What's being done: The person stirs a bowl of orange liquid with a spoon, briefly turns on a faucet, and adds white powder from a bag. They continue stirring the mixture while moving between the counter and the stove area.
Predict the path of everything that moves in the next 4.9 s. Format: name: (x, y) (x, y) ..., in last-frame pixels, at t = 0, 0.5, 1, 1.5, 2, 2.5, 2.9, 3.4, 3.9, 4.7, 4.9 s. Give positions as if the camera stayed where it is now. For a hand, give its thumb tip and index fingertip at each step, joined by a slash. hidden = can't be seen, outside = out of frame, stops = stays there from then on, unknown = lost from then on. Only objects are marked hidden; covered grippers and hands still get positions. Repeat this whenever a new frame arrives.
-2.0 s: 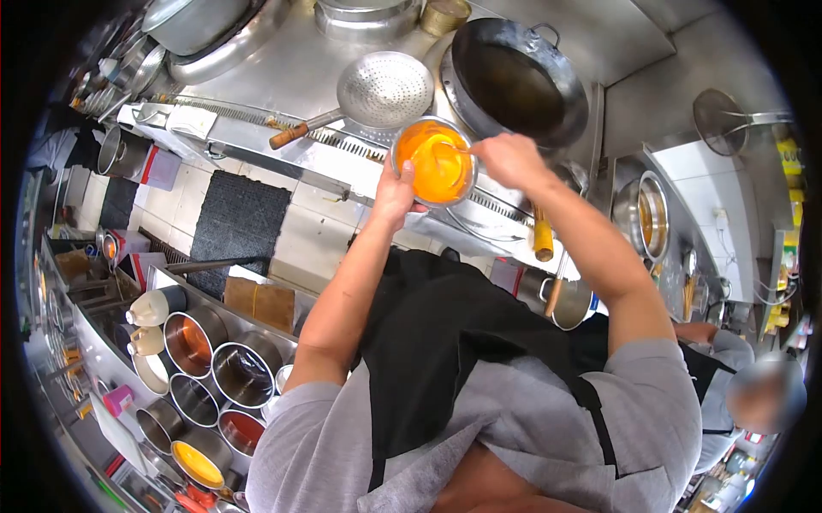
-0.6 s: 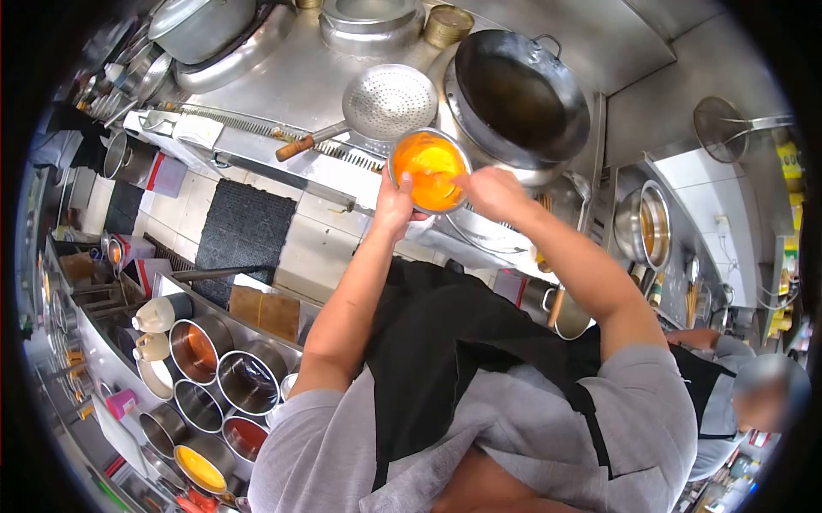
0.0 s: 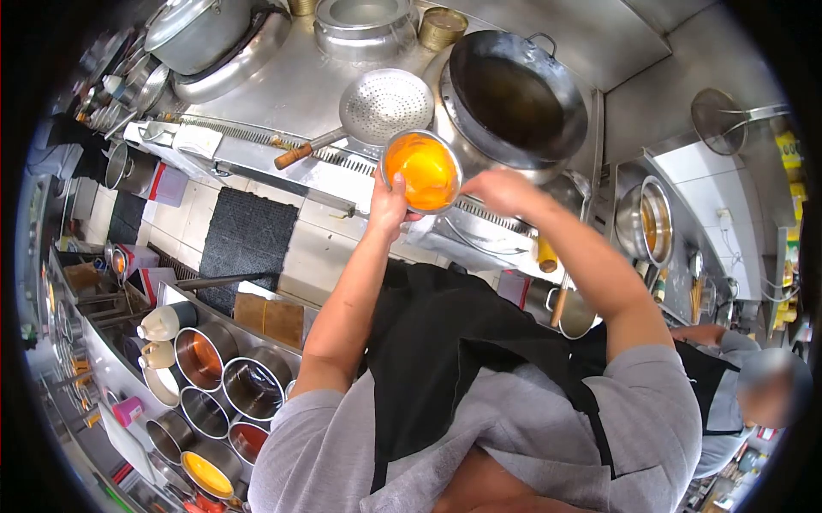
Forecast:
steel bowl of orange liquid: (421, 172) (438, 177) (431, 177) (435, 170) (423, 170) (440, 177) (444, 179) (446, 177) (441, 177) (441, 174) (448, 165)
metal spoon: (446, 191) (453, 163) (460, 172) (446, 181) (444, 197) (469, 164) (465, 181) (476, 172) (477, 166) (480, 183) (469, 167)
left hand: (404, 171)/(389, 160) (413, 175)/(406, 166) (404, 178)/(398, 168) (406, 167)/(406, 164) (391, 159)/(394, 161) (411, 166)/(410, 164) (417, 171)/(415, 168) (417, 168)/(415, 165) (412, 170)/(410, 165) (416, 172)/(412, 163) (419, 167)/(418, 162)
right hand: (481, 196)/(463, 191) (487, 175)/(474, 174) (489, 181)/(474, 178) (469, 206)/(461, 199) (468, 221)/(463, 218) (491, 184)/(490, 182) (499, 197)/(485, 191) (507, 183)/(491, 179) (503, 181)/(494, 179) (509, 212)/(493, 196) (486, 184)/(475, 175)

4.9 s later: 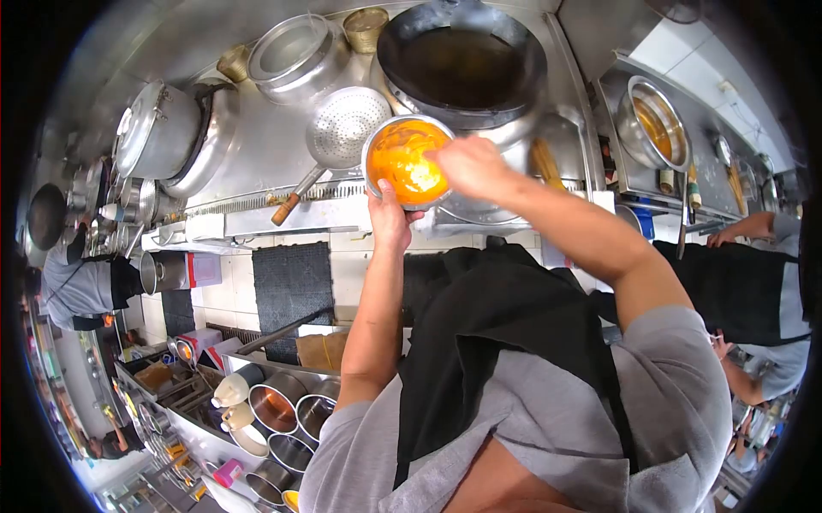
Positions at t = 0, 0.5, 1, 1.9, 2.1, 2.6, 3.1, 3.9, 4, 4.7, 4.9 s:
steel bowl of orange liquid: (410, 162) (393, 158) (400, 166) (395, 166) (394, 165) (389, 165) (390, 162) (393, 168) (395, 169) (401, 171) (409, 173)
metal spoon: (424, 156) (408, 179) (414, 180) (431, 161) (414, 169) (402, 171) (403, 165) (419, 152) (402, 134) (418, 188) (416, 173)
left hand: (381, 178)/(382, 171) (363, 177)/(356, 173) (395, 195)/(374, 171) (392, 197)/(369, 172) (391, 196)/(370, 171) (388, 196)/(370, 173) (388, 193)/(367, 171) (385, 199)/(364, 171) (386, 199)/(364, 172) (396, 200)/(369, 177) (399, 197)/(372, 175)
right hand: (446, 166)/(435, 161) (441, 188)/(439, 187) (450, 190)/(448, 189) (460, 157)/(449, 159) (451, 168)/(434, 171) (444, 173)/(423, 173) (445, 171)/(424, 170) (460, 150)/(438, 149) (452, 132)/(426, 130) (455, 179)/(435, 177) (456, 174)/(433, 174)

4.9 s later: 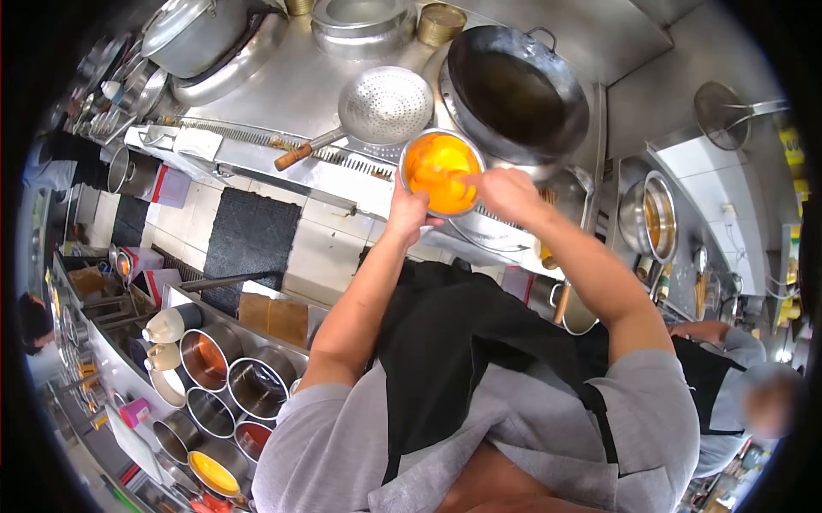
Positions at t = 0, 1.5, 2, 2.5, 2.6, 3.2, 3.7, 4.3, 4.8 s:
metal spoon: (453, 177) (453, 198) (473, 169) (475, 169) (459, 186) (457, 189) (457, 185) (445, 187) (457, 171)
left hand: (425, 192)/(404, 160) (393, 162)/(397, 158) (424, 160)/(422, 156) (417, 177)/(415, 170) (416, 175)/(414, 168) (417, 165)/(416, 161) (420, 171)/(411, 162) (408, 168)/(399, 155) (411, 165)/(405, 155)
right hand: (491, 193)/(467, 184) (488, 216)/(471, 202) (500, 193)/(488, 184) (505, 185)/(499, 183) (488, 205)/(468, 197) (486, 203)/(481, 201) (490, 207)/(475, 204) (476, 204)/(463, 200) (490, 190)/(471, 185)

